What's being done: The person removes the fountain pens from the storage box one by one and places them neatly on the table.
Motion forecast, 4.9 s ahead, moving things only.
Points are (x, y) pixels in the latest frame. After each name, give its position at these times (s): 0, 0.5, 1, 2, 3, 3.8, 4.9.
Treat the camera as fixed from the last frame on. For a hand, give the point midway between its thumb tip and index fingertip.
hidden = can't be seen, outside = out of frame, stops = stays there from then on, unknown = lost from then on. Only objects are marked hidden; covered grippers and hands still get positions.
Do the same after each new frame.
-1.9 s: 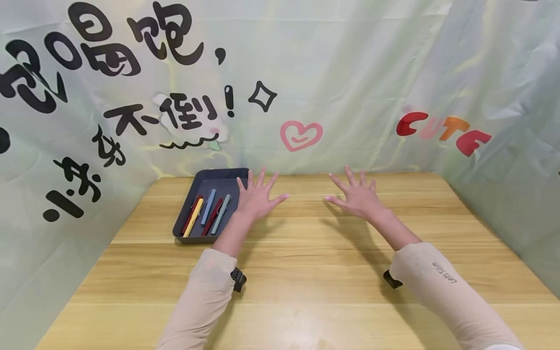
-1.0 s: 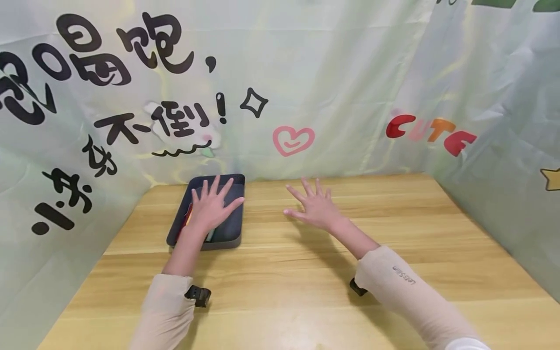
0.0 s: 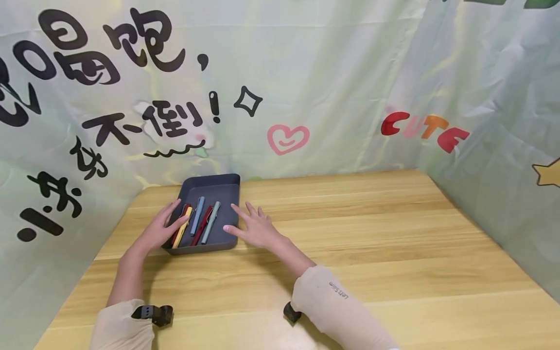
dark gray storage box: (204, 213) (204, 213) (205, 213) (213, 214) (222, 216) (231, 218) (242, 220)
pale gray-green fountain pen: (210, 222) (211, 222) (210, 222) (218, 224) (227, 226) (235, 228) (246, 230)
dark red fountain pen: (202, 226) (202, 225) (201, 225) (209, 227) (218, 230) (226, 231) (237, 234)
right hand: (233, 216) (231, 222) (232, 224) (240, 227) (250, 229) (260, 231) (272, 234)

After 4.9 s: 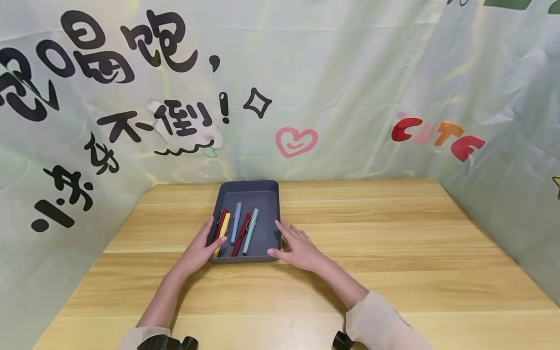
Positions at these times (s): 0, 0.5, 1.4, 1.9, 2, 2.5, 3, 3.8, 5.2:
dark gray storage box: (247, 221) (252, 222) (263, 224) (269, 225) stops
pale gray-green fountain pen: (250, 231) (256, 232) (266, 235) (272, 237) (273, 236) (274, 237) (275, 238) (274, 237) (275, 232)
dark red fountain pen: (242, 234) (247, 236) (257, 238) (263, 240) stops

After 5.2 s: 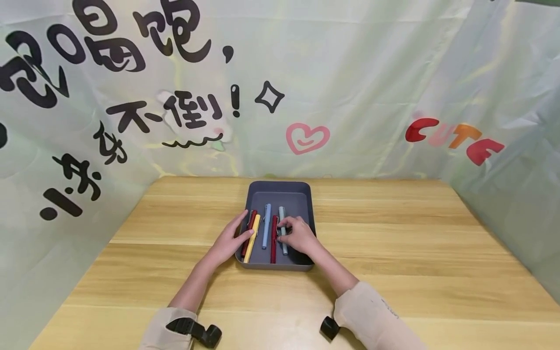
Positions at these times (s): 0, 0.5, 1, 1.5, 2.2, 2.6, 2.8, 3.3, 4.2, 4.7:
pale gray-green fountain pen: (283, 230) (284, 229) (285, 228) (281, 228) (281, 226) (280, 224) (280, 223) (284, 220) (298, 214) (311, 212)
right hand: (282, 234) (282, 234) (283, 234) (281, 232) (281, 230) (280, 228) (280, 227) (284, 225) (298, 219) (312, 217)

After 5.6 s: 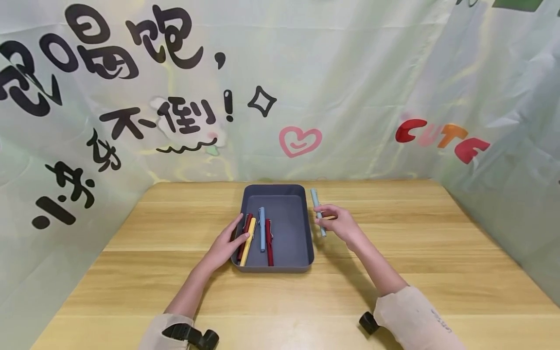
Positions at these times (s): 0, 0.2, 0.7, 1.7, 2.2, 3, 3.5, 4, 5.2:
pale gray-green fountain pen: (318, 212) (320, 212) (322, 214) (321, 223) stops
right hand: (320, 217) (321, 217) (325, 219) (323, 225) (323, 227) stops

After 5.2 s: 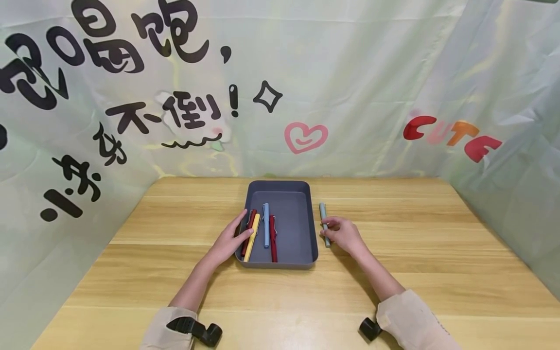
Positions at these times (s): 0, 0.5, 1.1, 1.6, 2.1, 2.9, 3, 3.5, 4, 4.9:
right hand: (328, 228) (328, 227) (325, 221) (315, 218) (296, 224) (276, 238) (276, 239) (274, 242) stops

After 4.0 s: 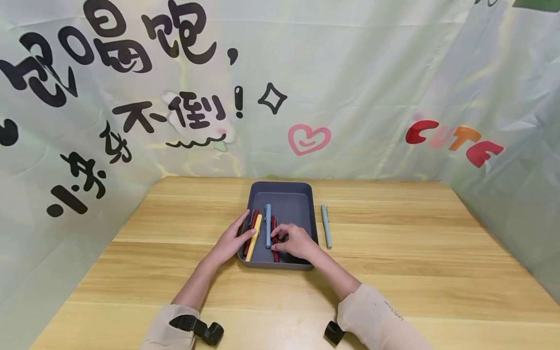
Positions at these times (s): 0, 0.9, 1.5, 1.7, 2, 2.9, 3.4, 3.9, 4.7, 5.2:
dark red fountain pen: (276, 239) (281, 237) (283, 236) (283, 235) (284, 232) (294, 225) (303, 223) (310, 221) (325, 218) (334, 220)
right hand: (275, 244) (279, 245) (282, 240) (282, 239) (283, 237) (294, 231) (302, 228) (310, 225) (326, 222) (335, 223)

